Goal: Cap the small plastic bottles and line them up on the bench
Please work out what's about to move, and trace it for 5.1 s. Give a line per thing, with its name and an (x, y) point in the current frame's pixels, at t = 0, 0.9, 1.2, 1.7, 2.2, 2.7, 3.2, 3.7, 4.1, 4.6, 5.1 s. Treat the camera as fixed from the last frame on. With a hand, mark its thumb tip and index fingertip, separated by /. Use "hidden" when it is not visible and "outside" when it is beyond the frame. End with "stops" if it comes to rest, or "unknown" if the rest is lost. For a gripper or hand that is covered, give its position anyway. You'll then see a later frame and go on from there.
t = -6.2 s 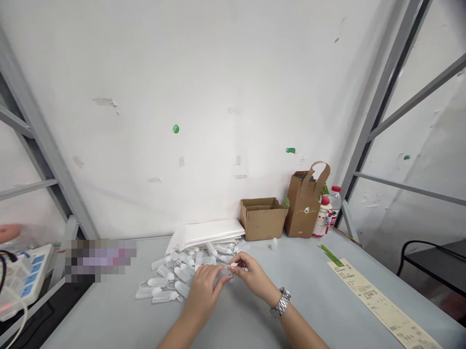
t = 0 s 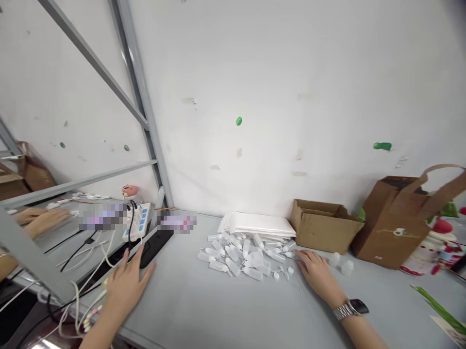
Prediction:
small translucent plastic bottle: hidden hidden hidden hidden (302, 247) (302, 250) (300, 252) (298, 252) (300, 252) (312, 253) (319, 246)
left hand: (150, 264)/(141, 246) (164, 250)/(154, 231) (166, 250)/(158, 233) (208, 236)/(205, 224) (266, 250)/(270, 255) (266, 250)/(270, 253) (235, 244)/(230, 235) (165, 250)/(154, 238) (165, 251)/(157, 234) stops
right hand: (300, 260)/(294, 252) (299, 261)/(294, 253) (299, 261)/(294, 252) (303, 257)/(297, 253) (310, 245)/(305, 244) (312, 245)/(305, 249) (307, 249)/(304, 248) (303, 251)/(301, 251) (305, 249)/(306, 247) (316, 245)/(318, 250) (321, 246)/(322, 242)

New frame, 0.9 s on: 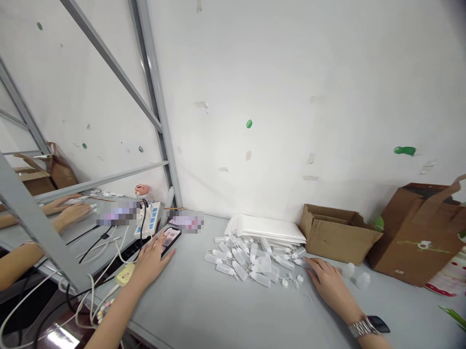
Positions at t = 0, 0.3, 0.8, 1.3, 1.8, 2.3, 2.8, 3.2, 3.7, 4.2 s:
small translucent plastic bottle: hidden hidden hidden (313, 255) (313, 258) (311, 260) (308, 260) (310, 260) (324, 262) (331, 255)
left hand: (172, 249)/(163, 230) (174, 249)/(167, 232) (216, 238)/(213, 226) (274, 255)/(278, 261) (274, 255)/(278, 259) (243, 247)/(237, 238) (173, 249)/(163, 237) (173, 250)/(166, 233) stops
right hand: (309, 269)/(303, 260) (309, 270)/(304, 260) (313, 266)/(307, 260) (321, 254)/(316, 252) (323, 254)/(316, 258) (318, 257)/(315, 256) (314, 259)/(311, 259) (316, 257)/(316, 255) (327, 254)/(330, 259) (334, 255)/(335, 251)

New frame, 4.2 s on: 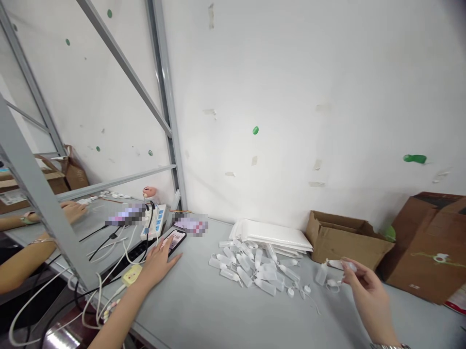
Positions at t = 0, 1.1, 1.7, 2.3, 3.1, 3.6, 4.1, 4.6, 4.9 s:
small translucent plastic bottle: (339, 265) (294, 269) (289, 287) (293, 290) (290, 286) (286, 285) stops
left hand: (178, 253)/(173, 235) (294, 271)/(291, 262) (287, 290)/(289, 283) (299, 294)/(294, 306) (286, 289)/(290, 267) (287, 289)/(286, 286) (289, 294)/(288, 288) (289, 292)/(286, 286) (292, 291)/(287, 290)
right hand: (343, 264)/(344, 261) (306, 271)/(298, 275) (298, 276)/(302, 296) (302, 274)/(303, 294) (302, 275)/(300, 284) (296, 280)/(295, 288) (296, 279)/(298, 292) (296, 280)/(296, 287) (297, 279)/(299, 290)

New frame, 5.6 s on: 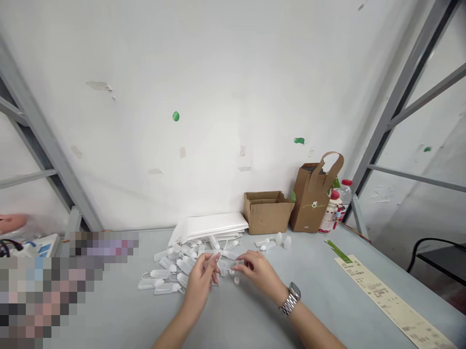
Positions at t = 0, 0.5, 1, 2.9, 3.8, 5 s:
small translucent plastic bottle: (215, 260) (230, 267) (219, 259) hidden hidden hidden
left hand: (219, 255)/(219, 261) (235, 270)/(229, 277) (225, 259)/(221, 266) (80, 294)/(35, 287) (110, 273)/(91, 257) (222, 261)/(217, 265)
right hand: (234, 265)/(235, 266) (241, 249)/(240, 261) (247, 248)/(246, 259) (272, 230)/(275, 235) (276, 237)/(269, 242) (269, 247)/(262, 242)

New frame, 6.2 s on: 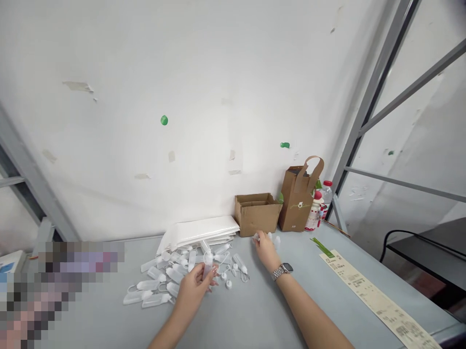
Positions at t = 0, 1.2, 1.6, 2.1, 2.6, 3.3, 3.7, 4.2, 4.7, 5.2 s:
small translucent plastic bottle: (208, 266) (222, 280) (219, 281) (220, 276) (219, 276) (219, 279) (220, 279) (214, 276) (216, 276) (219, 274)
left hand: (216, 267)/(214, 273) (228, 282)/(221, 301) (225, 283)/(219, 297) (219, 282)/(219, 272) (219, 283)/(219, 274) (220, 284)/(220, 278) (222, 284)/(222, 278) (218, 277)/(214, 272) stops
right hand: (258, 238)/(254, 232) (230, 255)/(236, 272) (237, 250)/(241, 266) (223, 265)/(231, 281) (224, 265)/(228, 282) (225, 265)/(226, 277) (226, 263)/(227, 270) (238, 268)/(236, 268) (234, 249)/(234, 269) (221, 282)/(231, 285)

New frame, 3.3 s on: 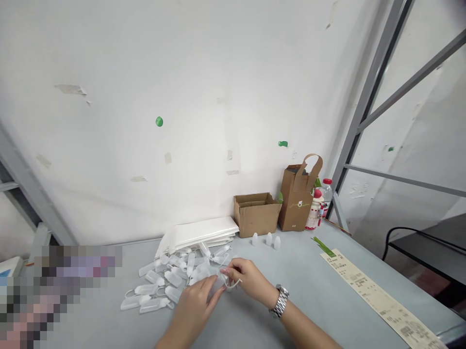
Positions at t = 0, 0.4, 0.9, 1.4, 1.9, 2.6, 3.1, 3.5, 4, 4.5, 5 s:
left hand: (220, 287)/(220, 280) (221, 287)/(221, 281) (217, 280)/(213, 275) (219, 282)/(215, 276) (217, 283)/(215, 272) (222, 282)/(216, 289) (225, 283)/(216, 305) (225, 283)/(217, 306) (224, 287)/(216, 303) (220, 283)/(215, 294) (223, 285)/(221, 271)
right hand: (223, 268)/(225, 279) (225, 265)/(226, 272) (238, 270)/(235, 270) (233, 251)/(233, 271) (220, 285)/(230, 287) (231, 255)/(236, 271) (235, 260)/(234, 270) (236, 259)/(234, 269) (239, 255)/(237, 265) (229, 258)/(226, 263) (240, 245)/(239, 250)

